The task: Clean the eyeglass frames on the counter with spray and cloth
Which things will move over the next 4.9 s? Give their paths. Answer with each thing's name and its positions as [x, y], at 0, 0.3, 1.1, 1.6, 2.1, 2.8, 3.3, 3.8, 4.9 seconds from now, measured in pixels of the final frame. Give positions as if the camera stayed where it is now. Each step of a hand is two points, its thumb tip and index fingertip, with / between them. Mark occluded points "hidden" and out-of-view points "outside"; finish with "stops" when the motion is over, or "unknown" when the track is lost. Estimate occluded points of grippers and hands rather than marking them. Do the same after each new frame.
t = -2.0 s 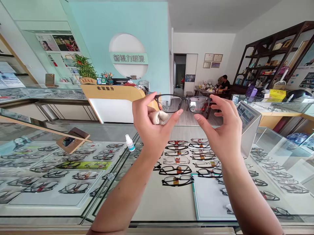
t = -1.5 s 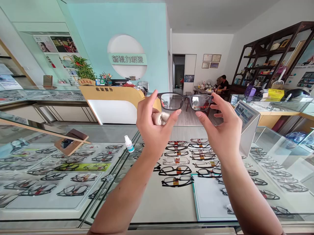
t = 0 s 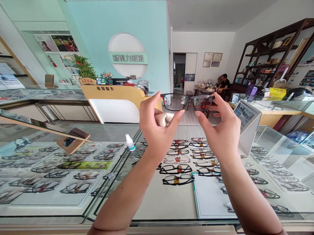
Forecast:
black eyeglasses with red tag: [189, 102] [189, 102] [190, 102] [188, 100] [187, 100] [187, 101] [190, 102] [182, 99] [184, 103]
left hand: [183, 112]/[161, 93] [183, 112]/[160, 93] [182, 111]/[161, 92] [181, 110]/[161, 92] [181, 109]/[162, 94] [181, 112]/[160, 94] [183, 112]/[161, 94] [177, 108]/[157, 90] [180, 110]/[161, 91]
right hand: [197, 112]/[210, 92] [197, 112]/[209, 93] [196, 112]/[208, 93] [199, 112]/[210, 90] [201, 112]/[213, 88] [201, 112]/[210, 90] [200, 113]/[207, 94] [199, 115]/[206, 91] [215, 105]/[206, 97]

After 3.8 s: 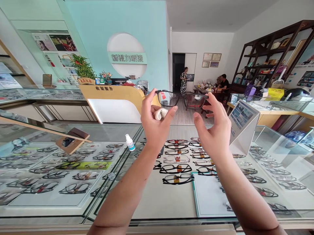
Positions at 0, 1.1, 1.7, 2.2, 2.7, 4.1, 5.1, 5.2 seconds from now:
black eyeglasses with red tag: [182, 99] [183, 103] [187, 106] [193, 114] [193, 110] [177, 157] [147, 183] [143, 180]
cream cleaning cloth: [161, 114] [162, 114] [166, 117] [173, 122] [172, 122] [151, 144] [137, 163] [141, 161]
left hand: [177, 107]/[156, 89] [179, 110]/[160, 91] [185, 113]/[165, 93] [193, 121]/[179, 96] [191, 118]/[175, 94] [160, 145]/[160, 143] [139, 169]/[141, 167] [140, 166]/[143, 164]
right hand: [197, 115]/[205, 91] [213, 105]/[205, 97] [212, 105]/[205, 98] [196, 115]/[193, 116] [196, 110]/[194, 113] [203, 117]/[226, 138] [198, 133]/[191, 122] [195, 133]/[189, 124]

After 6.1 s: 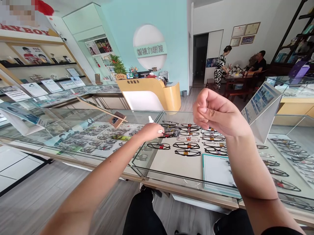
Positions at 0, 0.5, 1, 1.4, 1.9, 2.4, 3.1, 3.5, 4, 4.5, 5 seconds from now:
black eyeglasses with red tag: [169, 133] [176, 120] [190, 116] [191, 121] [192, 120] [191, 120] [193, 123] [195, 127] [197, 131] stops
cream cleaning cloth: [160, 132] [168, 119] [182, 118] [183, 125] [184, 125] [184, 123] [186, 124] [188, 127] [190, 131] stops
left hand: [162, 134]/[163, 134] [177, 120]/[173, 121] [192, 117]/[188, 120] [194, 123]/[190, 126] [196, 123]/[191, 126] [193, 121]/[191, 124] [194, 123]/[193, 125] [197, 129]/[195, 130] [199, 135]/[196, 135] stops
right hand: [199, 110]/[204, 109] [198, 108]/[202, 107] [203, 128]/[206, 118] [199, 128]/[204, 120] [196, 126]/[203, 121] [198, 126]/[204, 122] [200, 126]/[203, 123] [200, 129]/[202, 123] [199, 131]/[201, 128] stops

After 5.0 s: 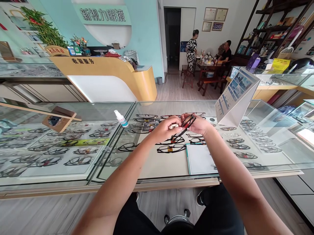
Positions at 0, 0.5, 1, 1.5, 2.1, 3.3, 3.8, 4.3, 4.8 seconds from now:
black eyeglasses with red tag: [184, 126] [178, 118] [177, 117] [177, 116] [175, 116] [173, 115] [155, 106] [171, 112] [180, 109]
cream cleaning cloth: [173, 126] [167, 118] [166, 119] [166, 119] [164, 117] [163, 116] [144, 111] [161, 116] [164, 119]
left hand: [183, 128]/[180, 129] [177, 118]/[174, 120] [178, 117]/[174, 119] [178, 116]/[174, 119] [176, 115]/[173, 118] [174, 114]/[171, 117] [156, 104]/[154, 108] [173, 113]/[170, 115] [170, 118]/[170, 112]
right hand: [181, 125]/[184, 120] [181, 120]/[182, 118] [178, 119]/[185, 115] [178, 118]/[185, 115] [193, 110]/[194, 110] [184, 115]/[184, 104] [181, 114]/[182, 114] [171, 121]/[168, 117] [177, 116]/[176, 112]

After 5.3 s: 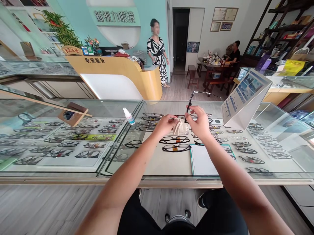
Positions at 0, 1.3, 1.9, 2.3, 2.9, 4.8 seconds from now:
black eyeglasses with red tag: [189, 108] [191, 108] [189, 109] [187, 110] [178, 116] [186, 110]
small white spray bottle with blue label: [129, 116] [124, 105] [169, 112] [164, 111] [162, 115] hidden
left hand: [180, 121]/[177, 119] [140, 107]/[135, 103] [170, 108]/[170, 103] [163, 105]/[169, 103] [166, 105]/[169, 114] unknown
right hand: [187, 114]/[185, 110] [188, 114]/[187, 111] [188, 112]/[186, 112] [186, 114]/[184, 114] [179, 118]/[176, 122] [187, 109]/[183, 115]

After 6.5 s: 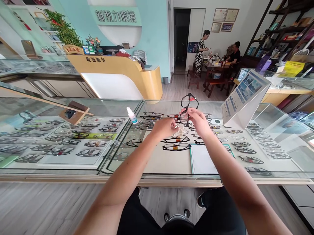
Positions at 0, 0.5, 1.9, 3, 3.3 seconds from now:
black eyeglasses with red tag: [185, 110] [186, 109] [180, 118] stops
cream cleaning cloth: [179, 131] [179, 129] [175, 110] [174, 113] [173, 114]
left hand: [178, 128]/[174, 128] [173, 128]/[173, 129] [175, 109]/[170, 114] [178, 112]/[174, 117] [176, 115]/[175, 114]
right hand: [187, 110]/[183, 114] [187, 110]/[183, 114] [179, 117]/[177, 124] stops

